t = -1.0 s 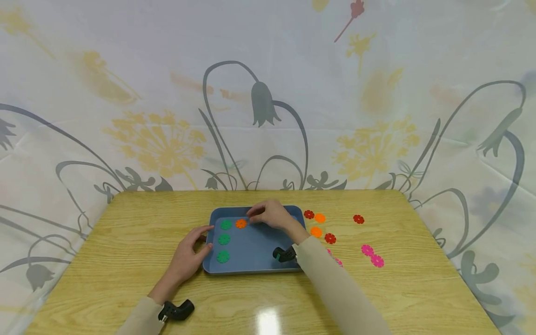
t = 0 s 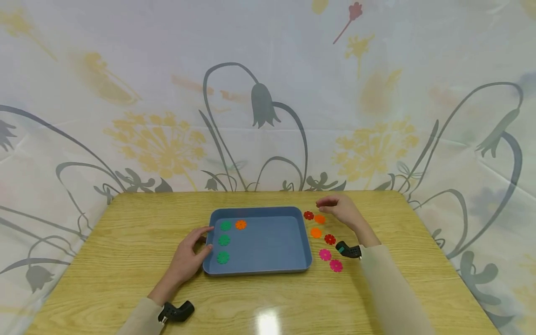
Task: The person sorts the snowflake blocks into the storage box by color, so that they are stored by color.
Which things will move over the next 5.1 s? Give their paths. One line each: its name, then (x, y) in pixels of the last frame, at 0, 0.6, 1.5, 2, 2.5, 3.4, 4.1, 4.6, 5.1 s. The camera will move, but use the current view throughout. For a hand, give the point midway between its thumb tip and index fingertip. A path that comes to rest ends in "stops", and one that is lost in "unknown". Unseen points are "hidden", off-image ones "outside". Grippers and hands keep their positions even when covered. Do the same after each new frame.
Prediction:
orange snowflake block: (320, 219) (320, 219) (321, 219) (322, 218) (324, 217) (320, 208) (294, 206) (272, 212) (254, 218)
right hand: (319, 205) (323, 216) (321, 217) (323, 218) (324, 215) (323, 204) (298, 204) (276, 209) (258, 216)

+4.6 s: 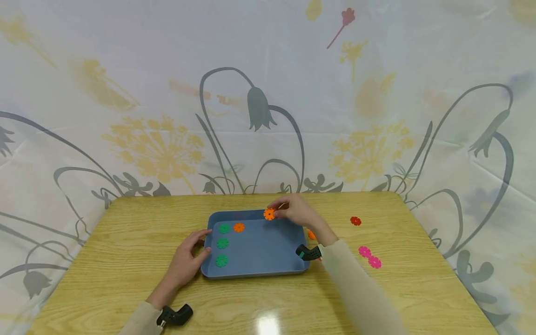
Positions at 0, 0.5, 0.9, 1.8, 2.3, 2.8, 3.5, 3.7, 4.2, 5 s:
orange snowflake block: (270, 214) (252, 221) (241, 232) (238, 239) stops
right hand: (273, 211) (256, 218) (245, 227) (241, 234) (242, 235) (244, 231) (276, 209) (290, 206) (314, 217) (315, 231)

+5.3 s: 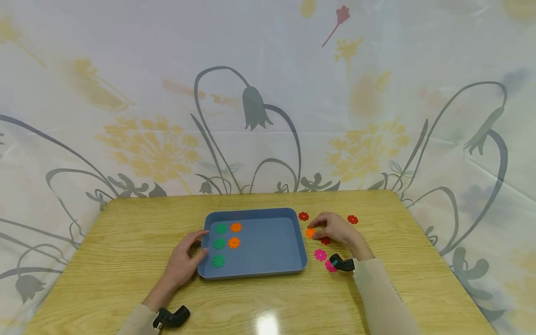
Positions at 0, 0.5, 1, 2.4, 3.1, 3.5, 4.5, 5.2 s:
orange snowflake block: (311, 233) (313, 229) (317, 221) (269, 217) (250, 228) (242, 236) (236, 254) (236, 257)
right hand: (312, 231) (316, 227) (317, 218) (273, 214) (254, 226) (248, 232) (241, 249) (240, 251)

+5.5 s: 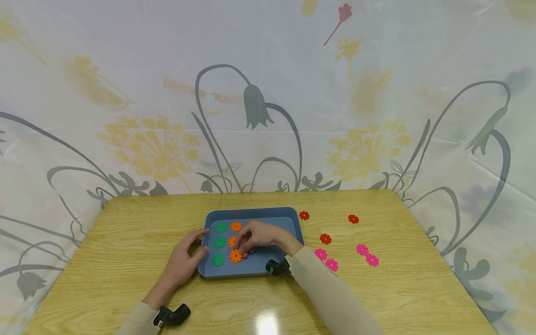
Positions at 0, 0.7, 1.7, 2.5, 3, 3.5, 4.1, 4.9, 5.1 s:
right hand: (240, 250) (240, 249) (285, 207) (354, 205) (356, 215) (355, 216) (355, 219) (362, 209) (360, 206)

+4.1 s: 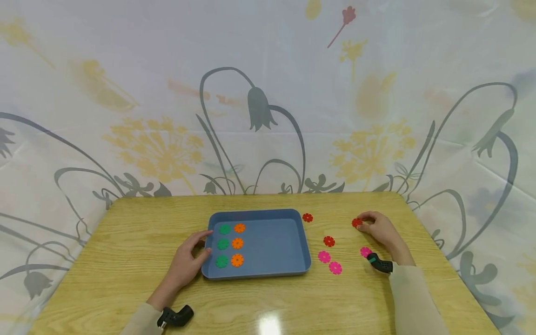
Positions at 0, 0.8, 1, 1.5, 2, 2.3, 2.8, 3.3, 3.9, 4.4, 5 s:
red snowflake block: (357, 222) (363, 215) (360, 212) (335, 212) (310, 209) (294, 208) (277, 211) (266, 216) (256, 219) (254, 223) (254, 230)
right hand: (358, 221) (366, 211) (364, 209) (339, 209) (314, 207) (299, 206) (281, 208) (268, 212) (260, 215) (259, 220) (258, 225)

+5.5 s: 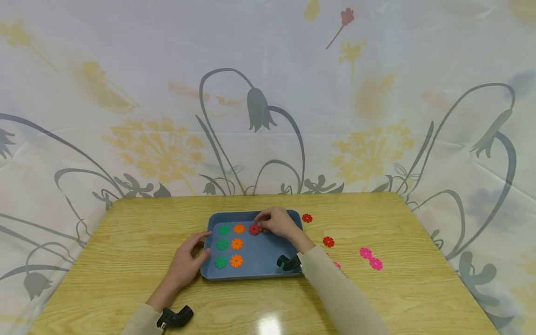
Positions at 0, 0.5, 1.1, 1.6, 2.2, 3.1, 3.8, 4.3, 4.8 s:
right hand: (259, 223) (258, 223) (258, 225) (261, 222) (280, 212) (312, 211) (311, 214) stops

